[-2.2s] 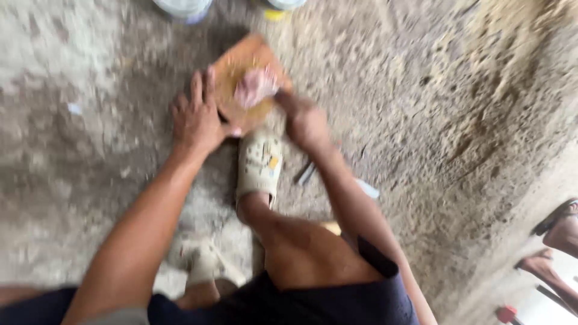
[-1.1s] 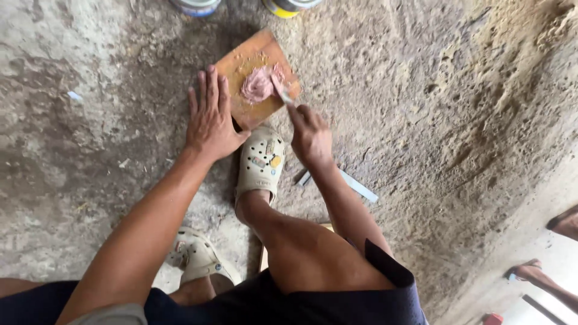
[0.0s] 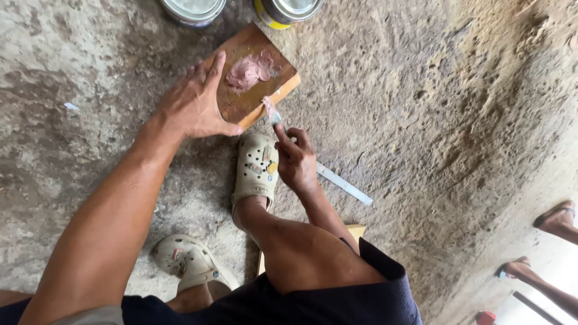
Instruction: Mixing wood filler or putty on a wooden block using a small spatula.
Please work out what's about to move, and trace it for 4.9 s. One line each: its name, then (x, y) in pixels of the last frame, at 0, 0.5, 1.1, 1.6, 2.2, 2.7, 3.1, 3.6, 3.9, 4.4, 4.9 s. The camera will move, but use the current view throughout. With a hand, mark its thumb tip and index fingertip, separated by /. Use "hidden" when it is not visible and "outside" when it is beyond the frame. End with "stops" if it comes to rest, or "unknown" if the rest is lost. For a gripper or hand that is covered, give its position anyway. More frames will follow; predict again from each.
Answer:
wooden block: (250, 77) (248, 75) (246, 68) (244, 57) (246, 67) (246, 67) (247, 63) (248, 67) (248, 71) (248, 67) (240, 67)
dark-handled putty knife: (278, 124) (290, 93) (301, 97) (266, 117) (279, 129) (270, 125) (263, 123) (306, 142) (309, 97) (269, 128) (278, 101)
left hand: (239, 132)/(214, 43) (236, 134)/(214, 42) (234, 130)/(211, 36) (237, 126)/(210, 33) (231, 128)/(210, 30) (233, 130)/(210, 32) (233, 127)/(209, 30) (238, 133)/(212, 38) (246, 137)/(230, 52) (237, 133)/(215, 42) (223, 122)/(195, 24)
right hand: (279, 140)/(277, 121) (290, 103)/(298, 85) (303, 113)/(308, 94) (281, 145)/(267, 127) (285, 140)/(283, 124) (288, 147)/(271, 130) (274, 141)/(272, 123) (305, 144)/(296, 131) (320, 113)/(315, 103) (292, 137)/(283, 122) (278, 120)/(277, 102)

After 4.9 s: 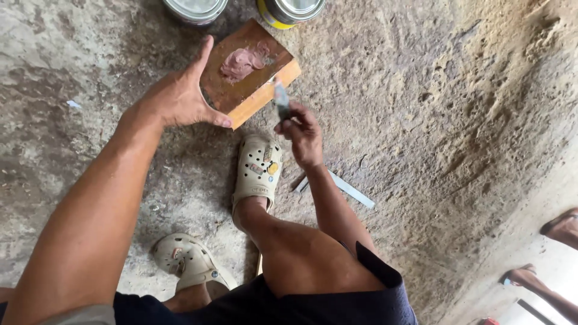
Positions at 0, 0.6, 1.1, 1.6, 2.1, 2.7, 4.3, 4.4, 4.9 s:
wooden block: (247, 72) (251, 81) (252, 82) (249, 89) (251, 89) (250, 95) (246, 93) (243, 91) (249, 88)
dark-handled putty knife: (283, 106) (311, 110) (290, 103) (279, 126) (290, 104) (284, 117) (278, 104) (278, 99) (275, 120)
left hand: (228, 125)/(204, 29) (243, 143)/(218, 57) (249, 143)/(229, 72) (243, 137)/(227, 75) (244, 138)/(230, 77) (244, 140)/(227, 77) (240, 146)/(216, 82) stops
right hand: (282, 125)/(282, 107) (317, 127)/(310, 107) (307, 121)/(295, 107) (293, 138)/(286, 121) (299, 116)/(292, 102) (291, 132)/(284, 115) (296, 112)/(275, 107) (302, 102)/(281, 97) (280, 129)/(270, 122)

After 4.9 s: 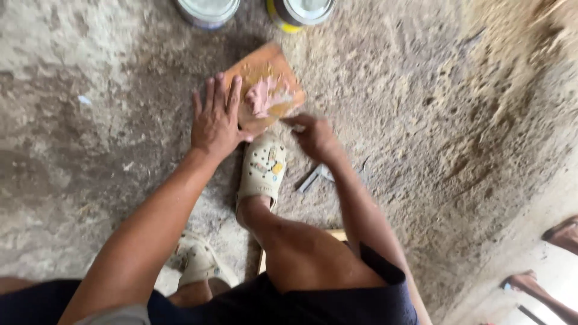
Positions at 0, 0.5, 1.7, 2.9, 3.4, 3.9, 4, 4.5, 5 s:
wooden block: (263, 89) (262, 98) (263, 86) (261, 90) (260, 86) (266, 83) (263, 88) (261, 82) (268, 73)
dark-handled putty knife: (287, 120) (279, 115) (273, 109) (293, 103) (297, 93) (300, 103) (293, 110) (315, 119) (298, 118)
left hand: (253, 144)/(232, 81) (260, 136)/(234, 73) (255, 140)/(233, 75) (256, 135)/(235, 73) (256, 137)/(235, 74) (256, 138)/(235, 75) (256, 135)/(237, 71) (265, 139)/(242, 67) (260, 127)/(238, 35)
right hand: (292, 129)/(282, 122) (319, 104)/(295, 90) (306, 119)/(282, 106) (308, 115)/(292, 104) (309, 113)/(289, 107) (306, 119)/(295, 109) (302, 124)/(296, 113) (316, 139)/(317, 126) (299, 140)/(297, 122)

